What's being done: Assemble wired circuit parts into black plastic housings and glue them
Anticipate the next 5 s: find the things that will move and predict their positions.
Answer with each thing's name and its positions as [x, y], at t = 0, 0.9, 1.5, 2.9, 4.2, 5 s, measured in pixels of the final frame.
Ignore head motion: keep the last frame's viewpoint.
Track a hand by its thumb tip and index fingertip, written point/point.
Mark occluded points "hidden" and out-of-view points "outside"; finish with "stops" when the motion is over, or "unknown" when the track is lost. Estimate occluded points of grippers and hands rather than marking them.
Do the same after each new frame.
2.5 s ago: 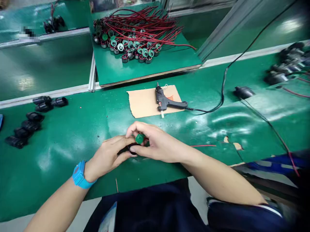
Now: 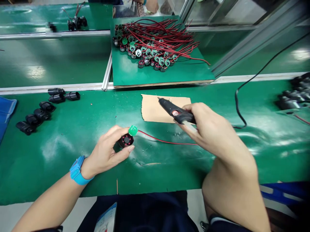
black housing with wired circuit: [124, 141] [129, 140] [128, 141] [130, 140] [264, 109] [264, 109]
black plastic housing: [73, 96] [73, 96] [73, 96] [73, 96] [121, 129] [126, 134]
left hand: [131, 145]/[134, 135] [135, 147]/[138, 129] [136, 147]/[138, 136] [129, 141]/[135, 135] [126, 127]/[127, 120] [133, 141]/[128, 129]
right hand: [179, 121]/[179, 115] [145, 135]/[141, 136] [142, 146]/[132, 143] [140, 143]/[140, 143] [183, 71]/[177, 67] [166, 69]/[169, 69]

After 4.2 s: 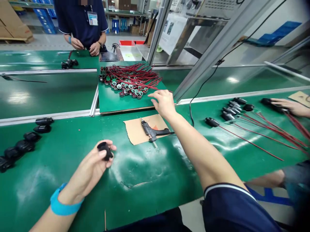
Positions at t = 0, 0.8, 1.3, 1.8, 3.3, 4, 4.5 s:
black plastic housing: [105, 151] [107, 156] [115, 173] [119, 169] [124, 170] [126, 172] [125, 167]
green circuit part with red wires: hidden [136, 101] [130, 173] [132, 164] [133, 163] [135, 165] [131, 161]
left hand: [109, 149]/[111, 142] [116, 161]/[112, 150] [126, 172]/[118, 166] [126, 173]/[129, 161] [129, 174]/[131, 165] [128, 175]/[132, 166] [128, 173]/[129, 162]
right hand: [152, 99]/[148, 96] [138, 101]/[140, 100] [135, 167]/[133, 169] [134, 167]/[129, 162] [127, 167]/[121, 156] [127, 174]/[121, 163] [126, 167]/[124, 150]

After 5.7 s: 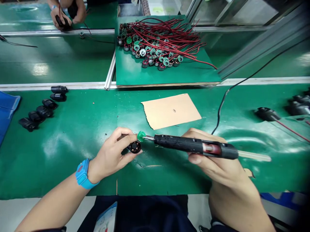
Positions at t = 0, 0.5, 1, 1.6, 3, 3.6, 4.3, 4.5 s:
black hot glue gun: [195, 146] [191, 146] [192, 124] [179, 114] stops
black plastic housing: [134, 147] [135, 148] [135, 147] [135, 149] [132, 143] [132, 144] [148, 152] [223, 141]
green circuit part with red wires: [140, 138] [141, 139] [141, 140] [141, 142] [135, 144] [136, 149] hidden hidden
left hand: [137, 149]/[139, 142] [137, 149]/[140, 143] [138, 148]/[140, 140] [140, 153]/[142, 142] [136, 143]/[143, 137] [135, 147]/[137, 134] [130, 175]/[151, 141] [131, 145]/[134, 128]
right hand: [185, 157]/[182, 151] [181, 155]/[186, 153] [188, 128]/[189, 121] [148, 148]/[145, 141] [148, 147]/[140, 141] [145, 160]/[144, 149] [157, 171]/[144, 153] [225, 148]/[231, 139]

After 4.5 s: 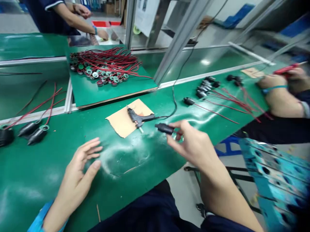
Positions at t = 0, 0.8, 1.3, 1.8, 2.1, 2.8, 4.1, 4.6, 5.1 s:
black hot glue gun: [137, 118] [137, 118] [137, 118] [137, 118] [137, 118] [137, 118] [153, 121] [139, 141] [137, 142]
black plastic housing: [165, 129] [185, 103] stops
left hand: [98, 160]/[100, 142] [56, 106]/[20, 99] [51, 104]/[45, 100] [54, 116]/[58, 116] [56, 125]/[56, 118] [76, 140]/[78, 131] [109, 156]/[104, 146] stops
right hand: [168, 134]/[168, 126] [167, 131]/[169, 122] [163, 131]/[165, 124] [89, 138]/[69, 131] [53, 117]/[52, 112] [107, 144]/[102, 139] [147, 130]/[149, 132] [136, 152]/[141, 154] [133, 151]/[140, 154]

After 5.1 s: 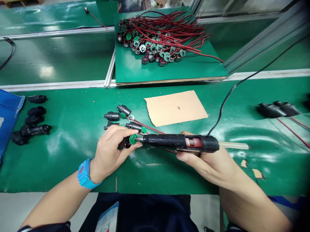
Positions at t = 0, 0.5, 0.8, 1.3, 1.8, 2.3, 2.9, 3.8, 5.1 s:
black hot glue gun: [180, 142] [184, 130] [185, 109] stops
black housing with wired circuit: [126, 141] [126, 141] [127, 142] [133, 141] [139, 141] [138, 142] [139, 139] [131, 133] [145, 140]
left hand: [140, 142]/[137, 133] [139, 142]/[135, 131] [138, 143]/[136, 133] [141, 148]/[143, 128] [143, 148]/[144, 134] [140, 145]/[146, 132] [140, 143]/[146, 132] [135, 135]/[129, 120] [146, 149]/[149, 134]
right hand: [174, 150]/[180, 157] [181, 135]/[184, 130] [194, 115]/[192, 106] [145, 141]/[145, 141] [156, 141]/[146, 140] [153, 153]/[144, 145] [149, 155]/[143, 145] [144, 145]/[145, 137] [152, 145]/[151, 147]

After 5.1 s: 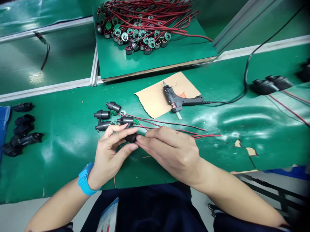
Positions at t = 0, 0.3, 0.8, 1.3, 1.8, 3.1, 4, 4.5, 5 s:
black hot glue gun: [176, 100] [176, 100] [176, 100] [176, 100] [176, 100] [168, 134] [172, 104] [175, 95] [175, 95]
black housing with wired circuit: [131, 135] [135, 137] [144, 136] outside [284, 88] [260, 93] stops
black housing with wired circuit: [126, 121] [126, 121] [126, 121] [126, 121] [126, 121] [113, 134] [113, 138] [115, 141] [127, 139]
left hand: [136, 143]/[136, 128] [120, 129]/[132, 124] [122, 136]/[127, 153] [102, 123]/[99, 118] [123, 129]/[119, 118] [125, 134]/[121, 126] [127, 141]/[121, 130] [125, 147]/[121, 127] [130, 145]/[132, 130]
right hand: [141, 139]/[140, 141] [138, 145]/[137, 138] [144, 144]/[138, 135] outside [251, 91]/[268, 83] [160, 145]/[169, 143] [174, 109]/[176, 102] [127, 145]/[131, 145] [140, 137]/[132, 137]

